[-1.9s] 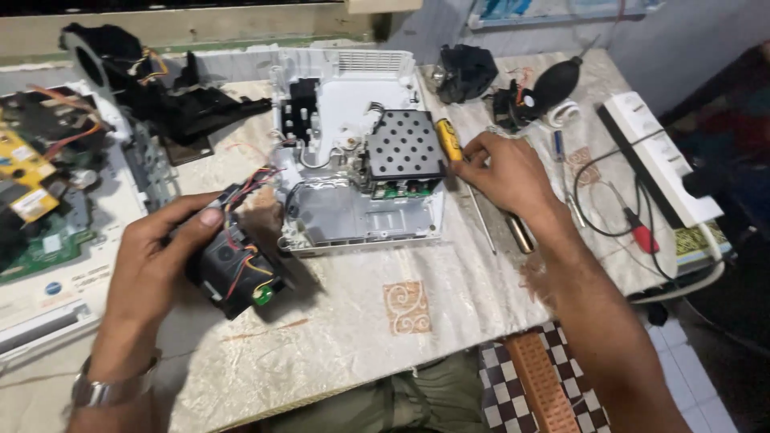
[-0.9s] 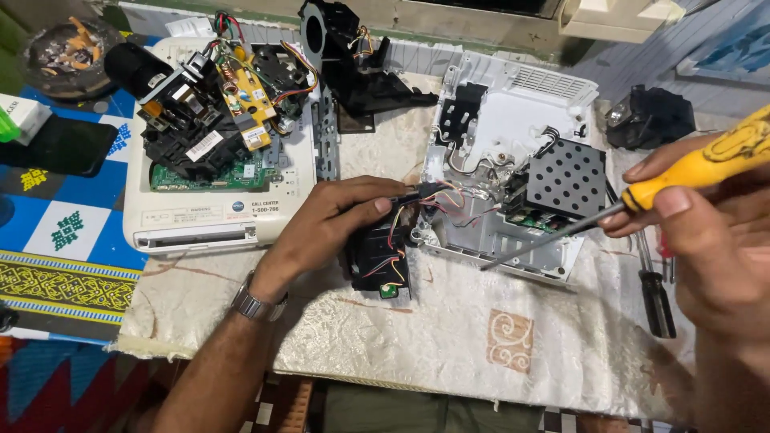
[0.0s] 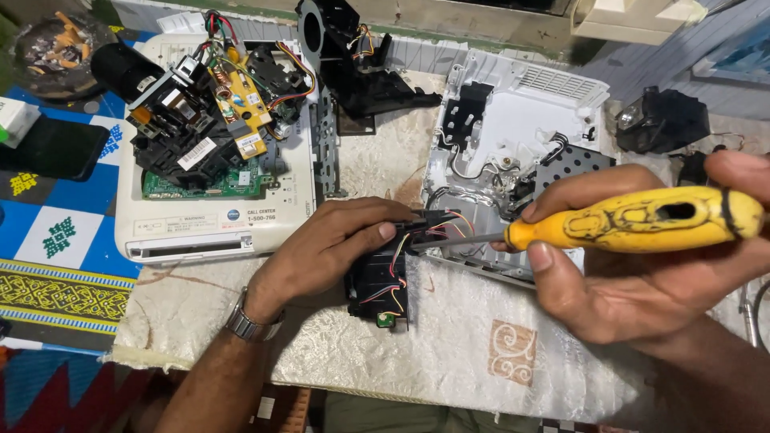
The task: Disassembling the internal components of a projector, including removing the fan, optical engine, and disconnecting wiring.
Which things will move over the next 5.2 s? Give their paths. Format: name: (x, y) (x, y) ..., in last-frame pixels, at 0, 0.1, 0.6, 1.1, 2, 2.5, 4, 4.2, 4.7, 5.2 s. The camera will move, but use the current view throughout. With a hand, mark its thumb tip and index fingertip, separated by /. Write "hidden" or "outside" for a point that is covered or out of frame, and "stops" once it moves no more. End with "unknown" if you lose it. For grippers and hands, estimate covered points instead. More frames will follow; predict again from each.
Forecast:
yellow-handled screwdriver: (577, 227) (561, 228) (536, 225) (508, 213) (456, 164) (454, 145) (406, 155) (416, 160) (414, 175) (421, 156)
left hand: (393, 227)/(416, 220) (392, 227)/(416, 220) (392, 229)/(415, 222) (391, 223)/(409, 220) (388, 210)/(399, 223) (393, 209)/(390, 229) (381, 312)/(400, 200) (381, 312)/(403, 194) (385, 316)/(401, 198) (400, 322)/(407, 194)
right hand: (538, 238)/(703, 198) (520, 233)/(680, 197) (500, 234)/(642, 183) (478, 221)/(598, 177) (441, 179)/(486, 98) (432, 138)/(465, 110) (407, 180)/(416, 167) (370, 140)/(453, 124) (384, 129)/(415, 90) (387, 173)/(395, 91)

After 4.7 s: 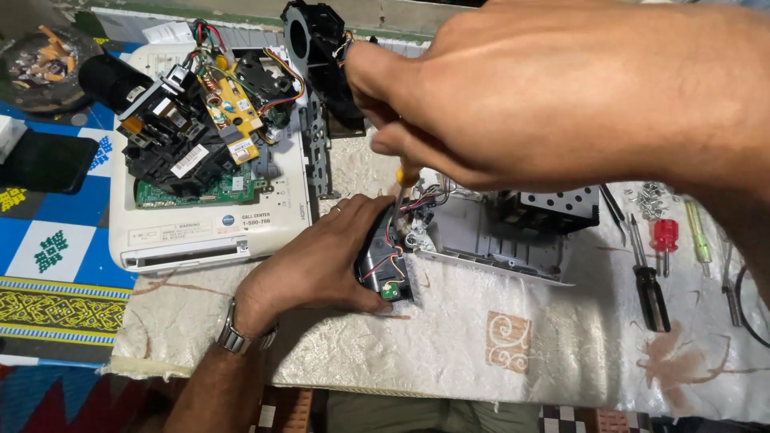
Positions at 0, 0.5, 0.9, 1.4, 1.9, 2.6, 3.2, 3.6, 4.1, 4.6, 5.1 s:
yellow-handled screwdriver: (408, 172) (415, 152) (421, 154) (427, 144) (406, 155) (437, 143) (483, 125) (590, 73) outside outside (620, 87)
black fan assembly with wires: (384, 257) (384, 257) (388, 258) (393, 263) (384, 263) (383, 262) (388, 259) (410, 266) (414, 232) stops
left hand: (385, 313)/(395, 198) (400, 317)/(401, 193) (401, 215)/(406, 204) (418, 219)/(424, 174) (421, 224)/(415, 191) (403, 215)/(414, 195) (412, 220)/(421, 205) (439, 232)/(443, 209) (653, 200)/(639, 207) (687, 185)/(674, 189) (439, 170)/(437, 162)
right hand: (378, 129)/(405, 91) (383, 169)/(387, 92) (440, 133)/(387, 61) (407, 153)/(413, 85) (397, 207)/(396, 183) (413, 199)/(401, 151) (445, 182)/(449, 95) (541, 142)/(552, 66) outside outside (587, 118)/(590, 105)

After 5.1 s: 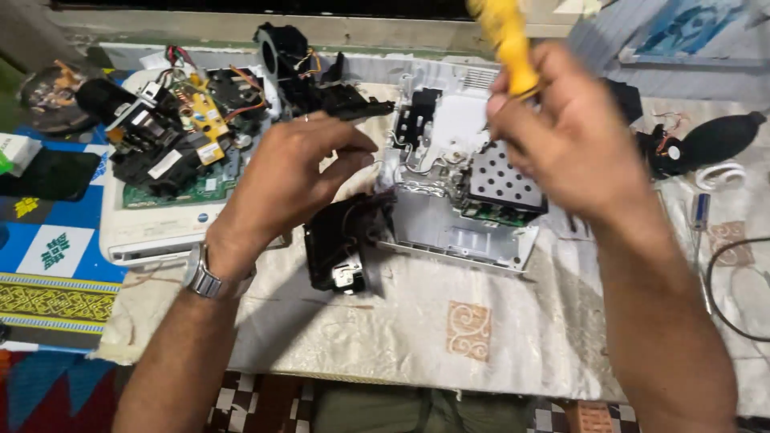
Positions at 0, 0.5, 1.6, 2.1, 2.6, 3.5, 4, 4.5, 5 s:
yellow-handled screwdriver: (517, 72) (384, 179) (381, 188) (378, 190) (377, 178) (373, 187) (376, 184) (377, 192) (376, 182)
black fan assembly with wires: (344, 244) (330, 251) stops
left hand: (371, 159)/(370, 151) (356, 200)/(360, 193) (350, 197)/(356, 190) (351, 197)/(353, 193) (353, 197)/(361, 190) (353, 198)/(359, 193) (351, 198)/(356, 192) (341, 203)/(347, 196) (351, 197)/(357, 192)
right hand: (494, 102)/(497, 91) (394, 212)/(393, 186) (402, 208)/(387, 200) (390, 212)/(376, 201) (374, 208)/(372, 209) (381, 210)/(381, 217) (397, 204)/(387, 193) (382, 210)/(374, 209) (375, 214)/(375, 222)

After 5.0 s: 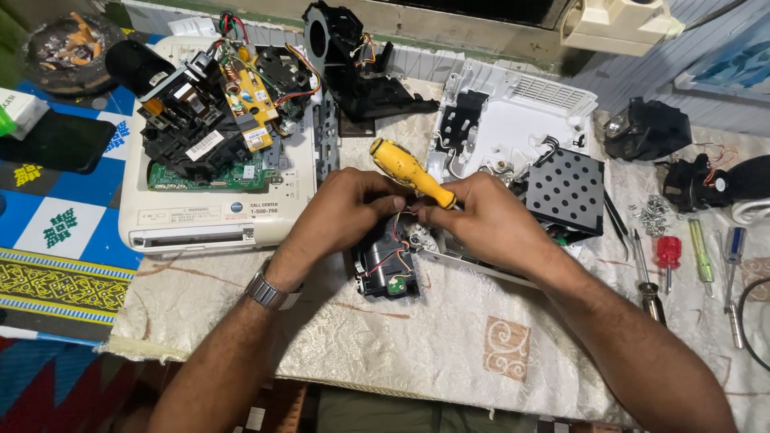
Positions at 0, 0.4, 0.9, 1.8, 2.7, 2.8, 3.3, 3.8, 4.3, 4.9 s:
yellow-handled screwdriver: (433, 189) (436, 183) (426, 202) (422, 196) (424, 203) (427, 201) (446, 168) (469, 139) (514, 120) (520, 121)
left hand: (401, 202)/(405, 197) (405, 200)/(412, 194) (390, 210)/(384, 203) (399, 202)/(403, 198) (397, 206)/(402, 198) (397, 204)/(402, 199) (400, 198)/(406, 190) (410, 217)/(401, 213) (391, 231)/(387, 225) (385, 234)/(394, 215)
right hand: (430, 223)/(427, 231) (424, 215)/(426, 231) (430, 228)/(427, 235) (415, 228)/(420, 231) (418, 230)/(414, 223) (426, 230)/(421, 226) (436, 199)/(436, 187) (442, 164)/(447, 155) (480, 144)/(486, 149) (489, 148)/(481, 151)

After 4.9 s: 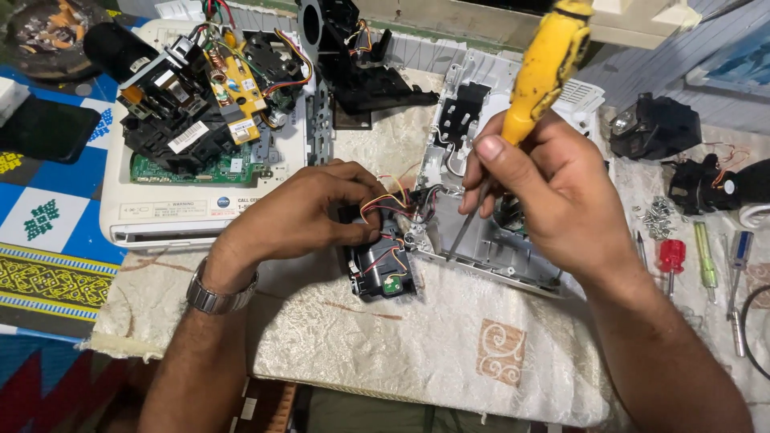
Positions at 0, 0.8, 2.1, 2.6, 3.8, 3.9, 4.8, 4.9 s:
yellow-handled screwdriver: (521, 118) (592, 96) (581, 101) (525, 120) (496, 168) (491, 178) (458, 198) (445, 207)
black fan assembly with wires: (380, 255) (376, 256) (383, 250) (381, 249) (383, 235) (382, 235) stops
left hand: (377, 234)/(387, 214) (364, 319)/(409, 187) (380, 307)/(385, 166) (382, 301)/(374, 171) (397, 288)/(377, 164) (398, 287)/(375, 164) (394, 288)/(370, 162) (393, 293)/(373, 165)
right hand: (487, 147)/(478, 150) (552, 106)/(529, 127) (536, 115)/(521, 133) (488, 138)/(481, 143) (455, 198)/(444, 181) (440, 213)/(446, 195) (445, 238)/(423, 237) (431, 248)/(400, 244)

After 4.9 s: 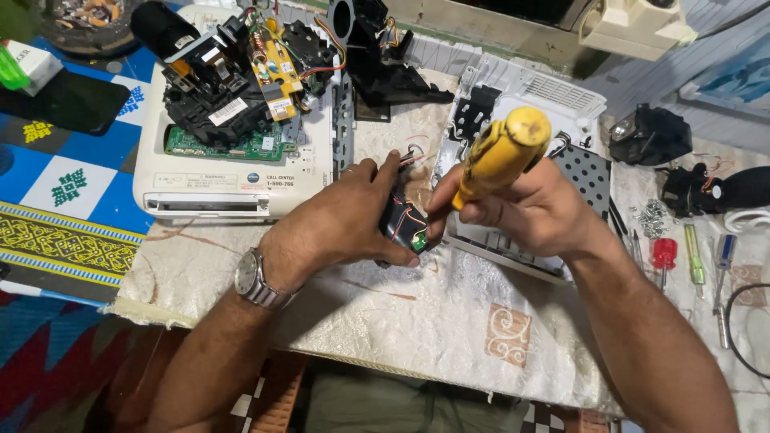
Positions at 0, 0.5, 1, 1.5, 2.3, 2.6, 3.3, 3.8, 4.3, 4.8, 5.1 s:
yellow-handled screwdriver: (481, 176) (484, 148) (491, 183) (484, 176) (480, 171) (473, 168) (482, 157) (488, 152) (530, 152) (758, 126) outside
black fan assembly with wires: (403, 219) (403, 239) (400, 240) (400, 240) (403, 238) (407, 242) (402, 249) (405, 243) (406, 243) (422, 238) (430, 208)
left hand: (414, 268)/(399, 150) (428, 228)/(445, 215) (412, 239)/(433, 227) (412, 237)/(428, 232) (412, 244)/(427, 235) (431, 237)/(439, 229) (457, 234)/(435, 219) (442, 233)/(434, 232) (447, 236)/(443, 223) (470, 220)/(471, 205) (602, 238)/(603, 223)
right hand: (467, 212)/(436, 210) (452, 179)/(564, 41) (500, 161)/(544, 112) (528, 143)/(507, 81) (539, 116)/(498, 81) (508, 122)/(501, 61) (452, 222)/(457, 185) (467, 208)/(464, 175) (478, 204)/(483, 131) (673, 148)/(728, 79) outside

